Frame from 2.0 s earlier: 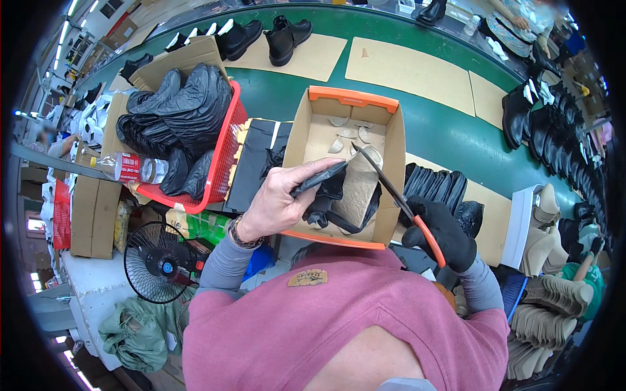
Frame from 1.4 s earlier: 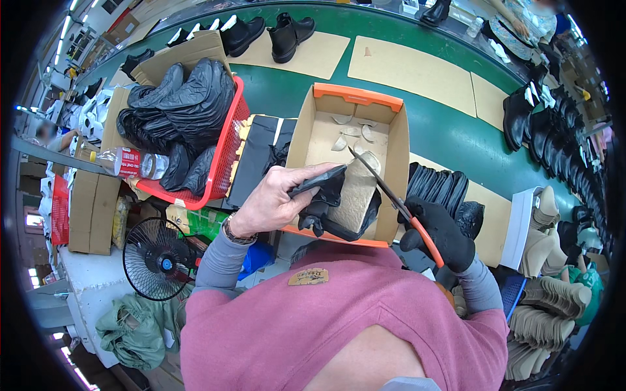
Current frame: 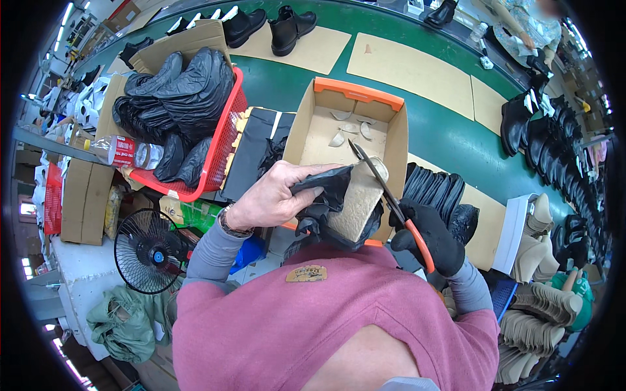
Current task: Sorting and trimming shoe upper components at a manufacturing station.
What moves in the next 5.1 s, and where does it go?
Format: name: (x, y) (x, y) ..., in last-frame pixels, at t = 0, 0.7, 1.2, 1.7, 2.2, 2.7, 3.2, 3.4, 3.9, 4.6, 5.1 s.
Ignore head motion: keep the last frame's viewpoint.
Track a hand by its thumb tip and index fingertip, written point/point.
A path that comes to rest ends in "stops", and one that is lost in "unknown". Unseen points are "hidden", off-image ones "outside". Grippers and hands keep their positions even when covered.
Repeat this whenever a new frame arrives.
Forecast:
orange-handled scissors: (396, 207) (393, 206) (390, 200) (366, 173) (337, 185) stops
beige insole in black plastic wrap: (342, 202) (337, 205) (338, 203) (302, 181) (300, 149) (355, 199) (358, 178) (376, 151) (372, 98) (358, 155) (316, 150)
left hand: (322, 192)/(338, 170) (320, 198)/(336, 175) (319, 197)/(329, 185) (283, 172)/(295, 146) (270, 148)/(279, 116) (326, 187)/(367, 154) (315, 168)/(350, 112) (313, 150)/(338, 98) (330, 139)/(335, 84) (330, 159)/(323, 97) (316, 148)/(277, 95)
right hand: (391, 245)/(399, 226) (387, 258)/(399, 223) (378, 238)/(386, 215) (364, 205)/(352, 192) (351, 179)/(355, 176) (362, 204)/(347, 159) (392, 147)/(388, 137) (462, 136)/(458, 104) (376, 148)/(384, 118) (363, 177)/(352, 129) (347, 175)/(355, 85)

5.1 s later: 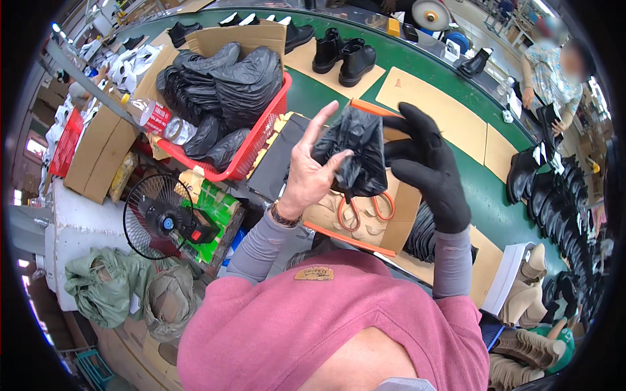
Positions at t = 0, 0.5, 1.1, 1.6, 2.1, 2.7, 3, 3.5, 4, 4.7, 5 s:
beige insole in black plastic wrap: (356, 152) (357, 151) (330, 148) (301, 144) (235, 138) (238, 139) (224, 139) hidden hidden hidden hidden
left hand: (355, 152)/(334, 100) (314, 153)/(326, 121) (323, 171)/(297, 113) (298, 174)/(278, 117) (235, 162)/(229, 127) (237, 158)/(229, 133) (225, 156)/(222, 128) (327, 123)/(334, 93) (437, 212)/(468, 192) (427, 213)/(456, 201) (426, 220)/(457, 211)
right hand: (380, 175)/(397, 107) (368, 171)/(358, 147) (359, 127)/(355, 113) (303, 130)/(306, 105) (334, 136)/(336, 112) (351, 153)/(351, 130) (431, 155)/(435, 137) (493, 250)/(501, 248) (447, 267)/(460, 270) (402, 346)/(400, 352) (409, 326)/(411, 334)

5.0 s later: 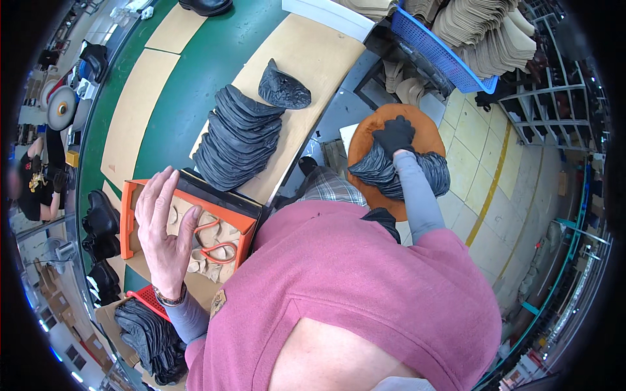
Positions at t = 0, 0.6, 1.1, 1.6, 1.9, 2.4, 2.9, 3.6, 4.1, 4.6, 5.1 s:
black plastic-wrapped insole: hidden hidden hidden (376, 146) (367, 145) (365, 118) (251, 78) (147, 268) (166, 280) (161, 286) (160, 274)
left hand: (196, 210)/(176, 173) (191, 229)/(169, 196) (255, 204)/(255, 162) (384, 163)/(363, 136) (375, 157)/(359, 146) (377, 122)/(360, 125) (232, 125)/(222, 69) (156, 275)/(138, 282) (160, 280)/(153, 284) (150, 307)/(141, 295) (181, 283)/(159, 272)
right hand: (376, 133)/(388, 128) (386, 130)/(397, 125) (377, 128)/(383, 124) (387, 141)/(388, 133) (389, 149)/(389, 136) (387, 144)/(392, 134) (294, 100)/(284, 80) (163, 269)/(126, 247) (176, 275)/(136, 271) (167, 263)/(138, 270) (169, 263)/(152, 265)

